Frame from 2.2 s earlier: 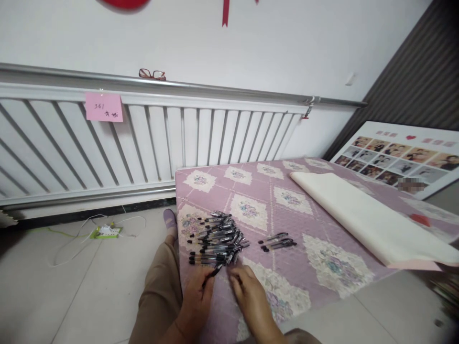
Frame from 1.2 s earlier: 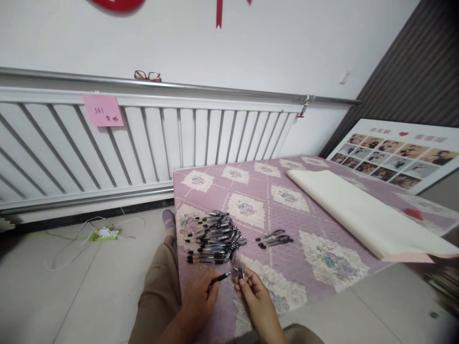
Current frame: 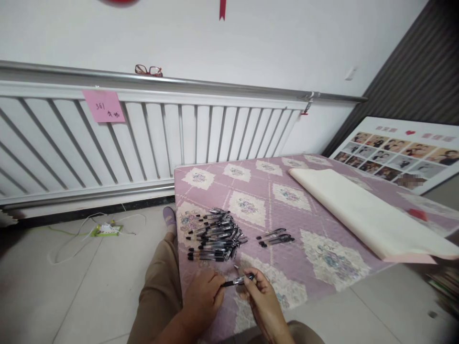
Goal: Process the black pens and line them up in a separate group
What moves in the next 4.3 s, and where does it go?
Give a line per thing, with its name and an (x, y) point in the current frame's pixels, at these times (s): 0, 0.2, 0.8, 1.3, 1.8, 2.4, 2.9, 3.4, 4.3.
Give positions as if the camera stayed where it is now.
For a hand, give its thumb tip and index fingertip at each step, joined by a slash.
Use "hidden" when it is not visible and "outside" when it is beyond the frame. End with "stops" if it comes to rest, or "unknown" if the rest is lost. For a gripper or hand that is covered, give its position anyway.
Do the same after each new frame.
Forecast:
black gel pen: (225, 285) (226, 284) (234, 278) (229, 278) (233, 279) (289, 257) (284, 248) (282, 247) (281, 246)
clear pen cap with black clip: (245, 280) (243, 280) (249, 275) (243, 276) (246, 275) (304, 256) (296, 244) (293, 242) hidden
right hand: (244, 275)/(244, 271) (240, 276)/(239, 272) (247, 271)/(247, 267) (239, 274)/(238, 271) (240, 274)/(237, 268) (296, 250)/(306, 246) (291, 242)/(293, 238) (290, 243)/(287, 238) (251, 262)/(248, 260)

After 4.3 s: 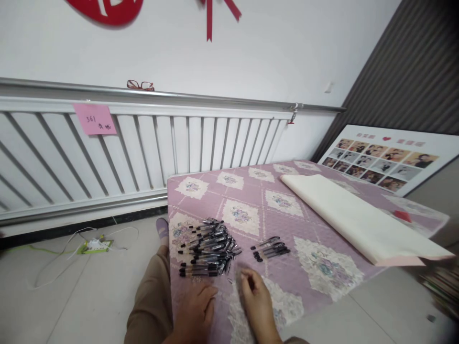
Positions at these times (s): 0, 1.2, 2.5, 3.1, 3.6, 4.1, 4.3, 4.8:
black gel pen: (198, 273) (199, 290) (200, 288) (200, 288) (203, 287) (206, 286) stops
small silver pen tip: hidden (232, 277) (222, 290) (221, 291) (224, 291) stops
left hand: (210, 298)/(218, 293) (210, 289)/(214, 287) (210, 290)/(215, 289) (212, 291)/(216, 291) (207, 290)/(214, 276) (208, 285)/(213, 286) (209, 287)/(213, 290) (212, 294)/(218, 284)
right hand: (244, 274)/(241, 273) (236, 281)/(231, 277) (222, 291)/(220, 292) stops

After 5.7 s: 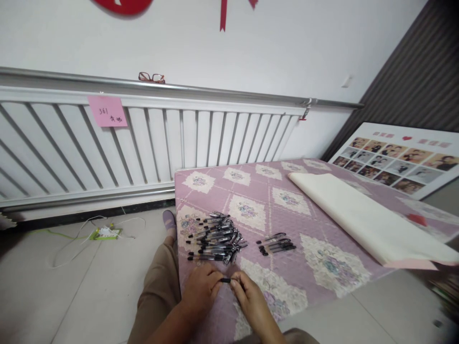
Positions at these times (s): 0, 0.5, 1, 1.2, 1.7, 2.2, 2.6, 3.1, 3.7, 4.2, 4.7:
left hand: (217, 282)/(223, 281) (217, 281)/(223, 279) (217, 281)/(223, 278) (217, 281)/(223, 279) (217, 281)/(223, 279) (217, 281)/(222, 279) (217, 281)/(222, 279) (217, 281)/(221, 281) (217, 279)/(222, 280) (215, 277)/(221, 275) (215, 277)/(222, 271)
right hand: (231, 279)/(232, 289) (232, 278)/(231, 284) (234, 277)/(231, 283) (233, 279)/(231, 283) (233, 280)/(231, 280) (233, 280)/(231, 283) (233, 280)/(231, 284) (232, 280)/(231, 282) (238, 269)/(236, 270) (235, 257)/(236, 246) (238, 267)/(234, 257)

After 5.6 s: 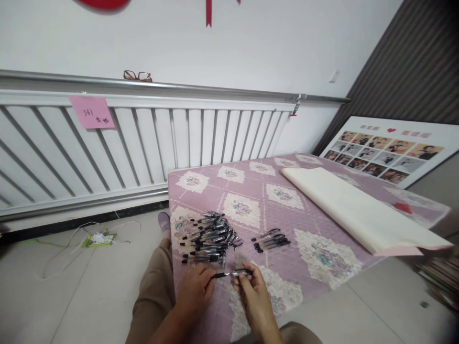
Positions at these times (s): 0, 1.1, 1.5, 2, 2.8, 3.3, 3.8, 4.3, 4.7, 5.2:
black gel pen: (211, 277) (217, 276) (217, 279) (218, 279) (281, 256) (279, 252) stops
black gel pen: (199, 260) (199, 260) (199, 260) (199, 260) (199, 260) (199, 260) (199, 260) (201, 262) (201, 266) (201, 272)
clear pen cap with black clip: (242, 271) (234, 277) (230, 279) (232, 278) (299, 254) (294, 248) (292, 249) hidden hidden hidden
left hand: (211, 278)/(218, 274) (212, 276)/(217, 273) (213, 278)/(217, 280) (212, 282)/(219, 273) (214, 281)/(217, 274) (213, 282)/(218, 275) (209, 277)/(216, 269) (206, 277)/(213, 258) (206, 276)/(215, 261) (205, 271)/(215, 269)
right hand: (240, 270)/(242, 264) (229, 277)/(228, 273) (226, 280)/(223, 277) (227, 278)/(227, 275) (292, 252)/(293, 246) (289, 247)/(289, 242) (288, 252)/(289, 250) (223, 267)/(224, 256) (232, 262)/(228, 260) (232, 267)/(228, 267)

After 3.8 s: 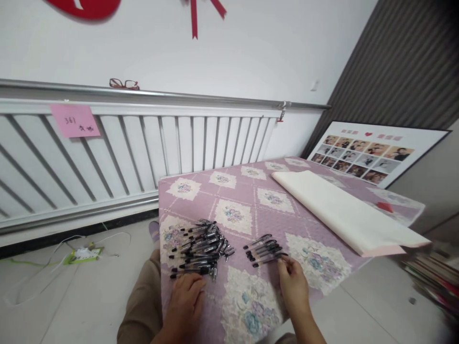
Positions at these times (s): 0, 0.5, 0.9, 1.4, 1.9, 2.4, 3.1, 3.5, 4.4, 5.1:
black gel pen: (189, 273) (191, 276) (190, 280) (190, 286) (190, 288) (189, 288) (189, 293) (190, 289) (193, 290) (194, 292)
small silver pen tip: hidden hidden hidden hidden hidden hidden (224, 280) (221, 286) (215, 293) (216, 295)
left hand: (199, 292)/(206, 283) (195, 292)/(203, 270) (195, 291)/(204, 274) (194, 286)/(205, 282) (197, 286)/(206, 283) (199, 278)/(207, 271) (199, 289)/(205, 287) (200, 289)/(206, 288) (202, 292)/(208, 291) (203, 294)/(209, 292)
right hand: (279, 259)/(280, 256) (212, 279)/(213, 268) (222, 273)/(218, 272) (223, 279)/(218, 279) (221, 282)/(216, 280) (221, 283)/(217, 285) (226, 283)/(223, 281) (220, 287)/(220, 286) (216, 295)/(214, 295) (215, 297)/(214, 297)

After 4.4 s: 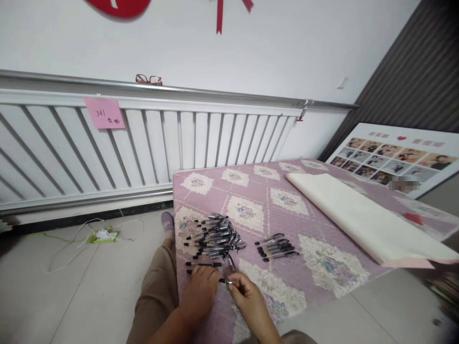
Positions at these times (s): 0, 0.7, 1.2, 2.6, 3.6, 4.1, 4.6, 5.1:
right hand: (230, 284)/(227, 283) (229, 285)/(227, 285) (229, 285)/(227, 285) (231, 280)/(231, 278) (231, 282)/(229, 282) (230, 280)/(231, 293) (231, 280)/(231, 290) (231, 282)/(230, 282)

